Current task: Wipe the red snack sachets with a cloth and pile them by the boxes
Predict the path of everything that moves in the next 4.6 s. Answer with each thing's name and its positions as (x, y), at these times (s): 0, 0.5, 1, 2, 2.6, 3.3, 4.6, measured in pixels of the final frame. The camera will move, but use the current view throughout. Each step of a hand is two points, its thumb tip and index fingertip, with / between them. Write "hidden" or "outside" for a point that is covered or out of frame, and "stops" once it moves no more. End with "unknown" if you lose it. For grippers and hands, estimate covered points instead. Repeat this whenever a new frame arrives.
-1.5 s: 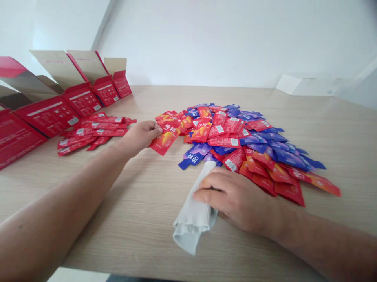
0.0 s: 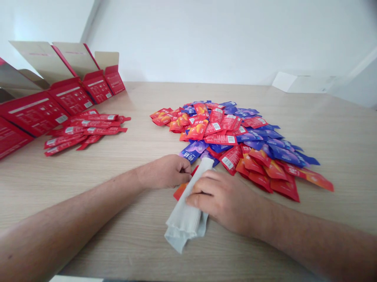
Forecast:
white folded cloth: (188, 208) (191, 198) (191, 194) (191, 197) (188, 210) (187, 204) (191, 191)
right hand: (197, 201)/(190, 198) (200, 197)/(191, 194) (201, 192)/(193, 191) (201, 195)/(191, 194) (198, 201)/(189, 199) (200, 197)/(190, 195) (198, 195)/(191, 193)

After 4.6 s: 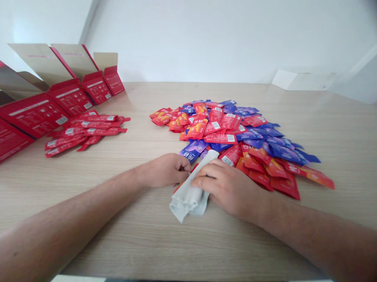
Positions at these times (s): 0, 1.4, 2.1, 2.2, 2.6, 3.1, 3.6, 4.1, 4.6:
white folded cloth: (191, 190) (189, 195) (189, 194) (191, 190) (189, 195) (187, 205) (191, 190) (186, 204) (187, 199)

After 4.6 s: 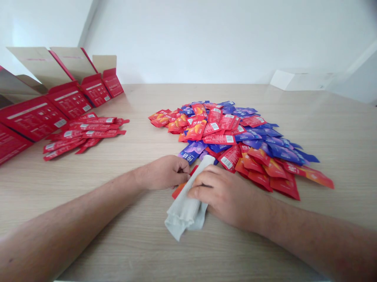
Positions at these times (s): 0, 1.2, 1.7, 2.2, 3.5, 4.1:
white folded cloth: (187, 202) (189, 196) (184, 210) (187, 203) (187, 204) (190, 193)
right hand: (198, 200)/(190, 199) (199, 198)/(190, 196) (195, 203)/(188, 202) (198, 201)/(189, 200) (200, 198)/(190, 198) (203, 193)/(191, 192)

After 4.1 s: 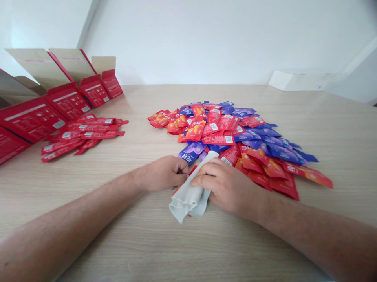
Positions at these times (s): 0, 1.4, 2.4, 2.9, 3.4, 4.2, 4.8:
white folded cloth: (190, 192) (190, 193) (190, 193) (185, 204) (186, 207) (189, 198) (185, 208)
right hand: (203, 192)/(191, 191) (202, 193)/(192, 192) (202, 193)/(190, 193) (198, 198)/(189, 197) stops

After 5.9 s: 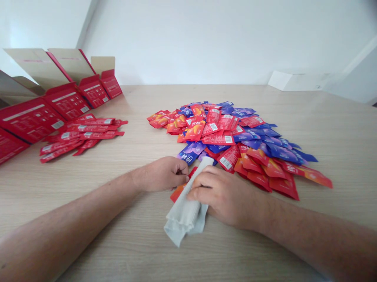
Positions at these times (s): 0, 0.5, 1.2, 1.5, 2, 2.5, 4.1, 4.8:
white folded cloth: (187, 205) (190, 196) (188, 198) (190, 196) (185, 207) (189, 196) (208, 170) (207, 171)
red snack sachet: (179, 190) (177, 191) (178, 191) (177, 191) (178, 191) (177, 191) (183, 170) (182, 202)
left hand: (188, 181)/(183, 185) (188, 182)/(183, 186) (187, 183)/(183, 186) (187, 183)/(184, 186) (187, 182)/(184, 186) (187, 182)/(183, 186) (183, 179)/(174, 179) (186, 204)/(186, 183)
right hand: (200, 200)/(189, 199) (203, 194)/(191, 195) (202, 196)/(191, 195) (202, 195)/(191, 194) (201, 199)/(189, 198) (201, 195)/(190, 194) (218, 166)/(208, 159) (217, 168)/(207, 160)

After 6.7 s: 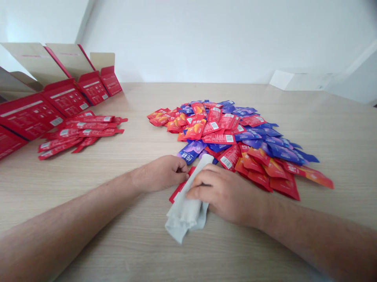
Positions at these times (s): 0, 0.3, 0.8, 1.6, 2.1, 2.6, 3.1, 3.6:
right hand: (196, 201)/(187, 201) (196, 201)/(187, 200) (198, 196)/(186, 192) (195, 201)/(186, 199) (198, 197)/(187, 194) (196, 200)/(186, 198) stops

